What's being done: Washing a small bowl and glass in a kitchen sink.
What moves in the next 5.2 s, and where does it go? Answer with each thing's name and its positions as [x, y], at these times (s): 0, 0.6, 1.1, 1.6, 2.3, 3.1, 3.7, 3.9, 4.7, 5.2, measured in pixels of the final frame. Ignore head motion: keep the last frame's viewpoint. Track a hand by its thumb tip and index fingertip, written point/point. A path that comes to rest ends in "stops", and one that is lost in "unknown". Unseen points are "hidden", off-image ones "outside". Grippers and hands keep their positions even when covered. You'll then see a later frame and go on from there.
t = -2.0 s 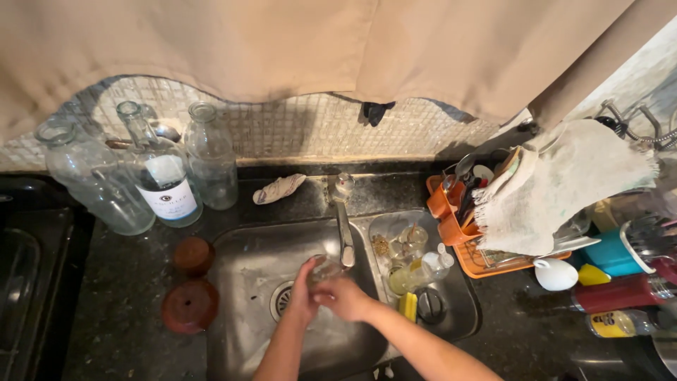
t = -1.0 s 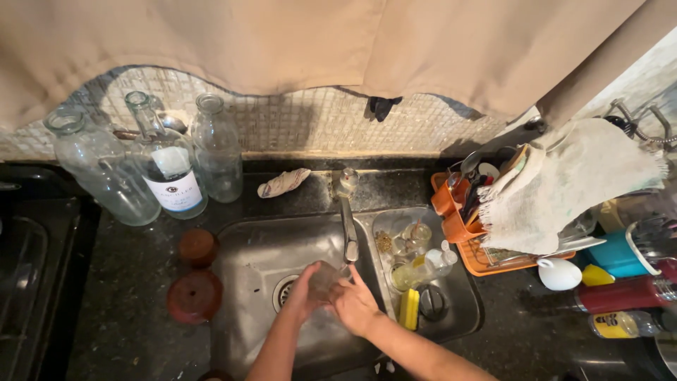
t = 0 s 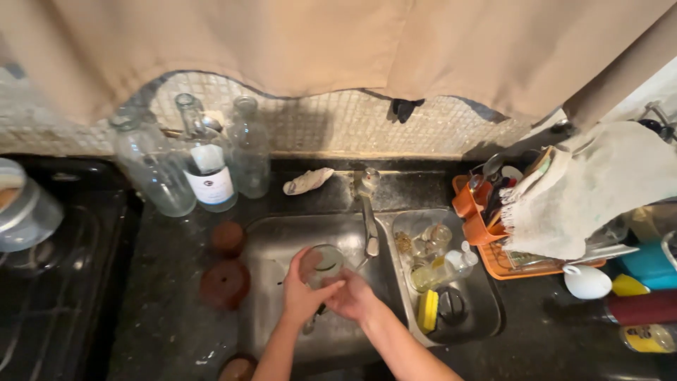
clear drinking glass: [323, 267] [342, 258] [408, 279] [428, 285] [530, 309] stops
wide brown clay bowl: [224, 285] [224, 285] [224, 285] [224, 285] [255, 285] [289, 285] [344, 269] [335, 277] [349, 281] [347, 278]
left hand: [339, 287]/[311, 247] [361, 282]/[317, 224] [412, 324]/[398, 246] [307, 293]/[300, 266] [278, 275]/[286, 268] [295, 312]/[291, 264] [336, 258]/[338, 258] [321, 260]/[339, 263] [336, 264]/[353, 266] [330, 274]/[335, 271]
right hand: [342, 270]/[327, 273] [361, 311]/[355, 306] [454, 269]/[412, 262] [412, 305]/[434, 274] [514, 318]/[548, 300] [347, 254]/[332, 262] [347, 276]/[345, 273] [338, 300]/[334, 282] [361, 260]/[357, 258] [342, 280]/[357, 275]

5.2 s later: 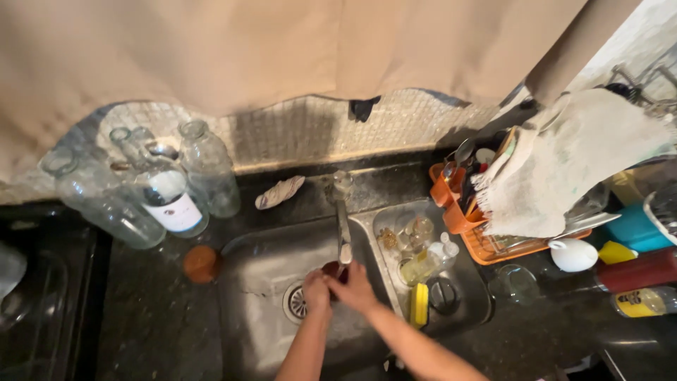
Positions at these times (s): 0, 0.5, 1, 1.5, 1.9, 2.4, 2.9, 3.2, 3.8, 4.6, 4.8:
wide brown clay bowl: [334, 277] [362, 321] [515, 324] stops
small brown clay cup: hidden hidden hidden [339, 292] [327, 284] [343, 288] [327, 281] [331, 291] [327, 283] [351, 331] [387, 316]
left hand: [318, 275]/[324, 270] [271, 363]/[270, 347] [256, 351]/[262, 345] [322, 274]/[335, 277] [317, 268]/[329, 268] [338, 269]/[341, 262] [320, 263]/[332, 267] [325, 268]/[334, 272] [318, 271]/[331, 270] [335, 308]/[342, 309] [353, 305]/[362, 304]
right hand: [326, 280]/[342, 273] [366, 343]/[362, 300] [494, 330]/[544, 319] [334, 288]/[338, 268] [330, 306]/[324, 288] [345, 273]/[340, 272] [335, 300]/[328, 283] [334, 312]/[330, 299] [336, 296]/[334, 285] [346, 311]/[356, 308] [370, 343]/[391, 299]

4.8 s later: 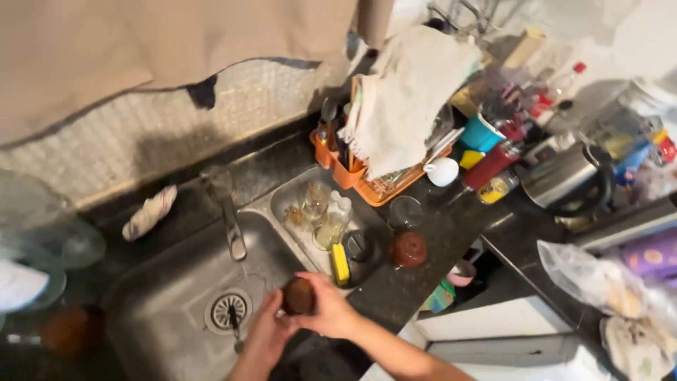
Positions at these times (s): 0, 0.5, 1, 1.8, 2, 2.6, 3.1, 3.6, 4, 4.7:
small brown clay cup: [299, 296] [437, 234] [428, 229] stops
small brown clay cup: [72, 329] [72, 329] [72, 329] [224, 276] [228, 278] [235, 278] [231, 277] [232, 280] [241, 281] [209, 284]
left hand: [274, 303]/[284, 297] [243, 365]/[233, 356] [131, 336]/[65, 343] [219, 283]/[227, 272] [221, 277]/[239, 271] [225, 279]/[235, 273] [225, 270]/[237, 264] [223, 271]/[237, 266] [230, 266]/[248, 265] [214, 266]/[215, 274]
right hand: [293, 328]/[299, 279] [428, 238]/[443, 230] [335, 265]/[331, 243] [227, 284]/[228, 289] [233, 325]/[219, 297] [243, 301]/[231, 282] [247, 296]/[236, 286] [248, 297]/[244, 286] [251, 280]/[253, 276] [251, 272]/[251, 272]

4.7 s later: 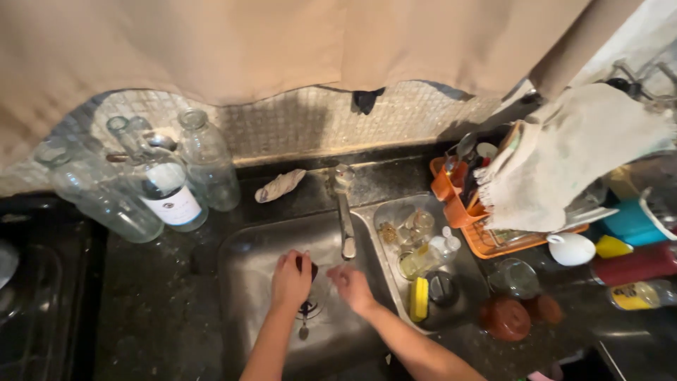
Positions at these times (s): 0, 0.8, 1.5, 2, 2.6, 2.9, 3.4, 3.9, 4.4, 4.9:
small brown clay cup: [305, 270] [282, 296] [262, 306] [268, 319] [357, 317] [362, 313] [368, 321] [367, 327] [367, 325] [370, 322]
black-handled spoon: [305, 321] [305, 321] [307, 296] [307, 288] [388, 302] [392, 320] [403, 325] [394, 331] [401, 329] [401, 327]
left hand: [309, 253]/[305, 259] [261, 275]/[281, 277] [241, 284]/[270, 283] [243, 298]/[268, 295] [342, 286]/[363, 292] [344, 284]/[366, 289] [354, 286]/[373, 293] [359, 294]/[375, 299] [356, 286]/[375, 296] [360, 285]/[378, 293]
right hand: [334, 271]/[333, 271] [297, 318]/[297, 315] [309, 307]/[307, 302] [302, 297]/[308, 297] [377, 309]/[382, 306] [374, 326]/[375, 323] [383, 331]/[382, 328] [377, 340]/[376, 340] [382, 331]/[382, 331] [382, 330]/[382, 326]

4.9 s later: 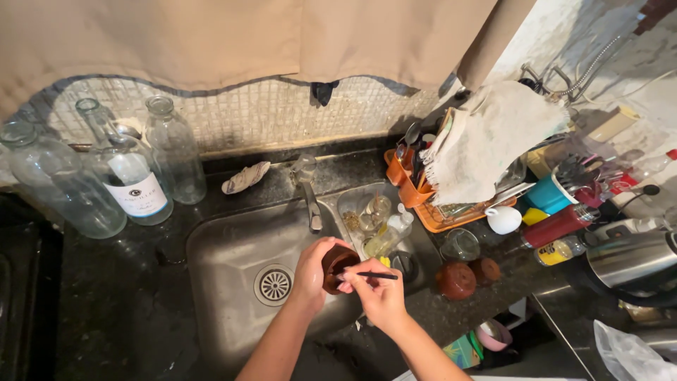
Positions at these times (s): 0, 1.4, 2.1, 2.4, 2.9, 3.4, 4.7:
small brown clay cup: [340, 269] [328, 266] [324, 263] [324, 265] [330, 271] stops
black-handled spoon: [366, 275] [363, 269] [360, 264] [346, 271] [340, 277] stops
left hand: [330, 242]/[346, 248] [309, 241]/[329, 245] [303, 241]/[320, 241] [304, 242]/[321, 242] [311, 247]/[326, 245] [311, 250]/[329, 252] [311, 242]/[327, 243]
right hand: [350, 275]/[350, 272] [390, 257]/[357, 263] [368, 283]/[353, 266] [364, 298]/[347, 261] [356, 309]/[337, 279] [347, 302]/[331, 276] [353, 303]/[334, 276]

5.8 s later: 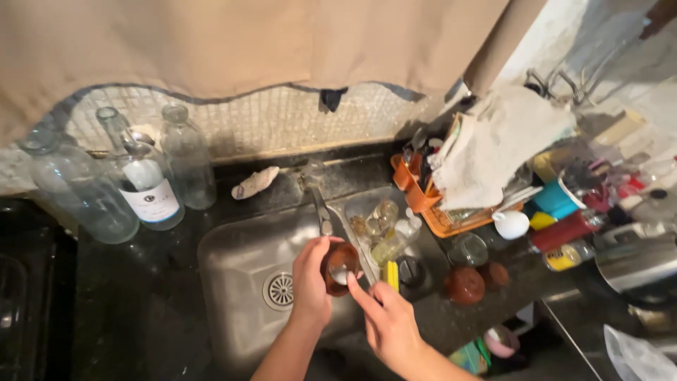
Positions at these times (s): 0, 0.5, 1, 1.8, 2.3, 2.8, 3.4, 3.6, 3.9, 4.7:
small brown clay cup: [341, 268] [339, 265] [344, 266] [337, 256] [338, 251] [343, 253] [343, 259] [345, 259] [344, 259] [348, 267]
black-handled spoon: [351, 278] [351, 279] [355, 280] [350, 266] hidden hidden [352, 276] [353, 266] [354, 264] [346, 266]
left hand: [325, 243]/[339, 243] [322, 239]/[335, 238] [327, 241]/[340, 240] [319, 236]/[330, 231] [329, 230]/[337, 223] [332, 221]/[341, 215] [325, 241]/[333, 235] [326, 241]/[335, 234] [327, 242]/[335, 235] [332, 249]/[341, 242]

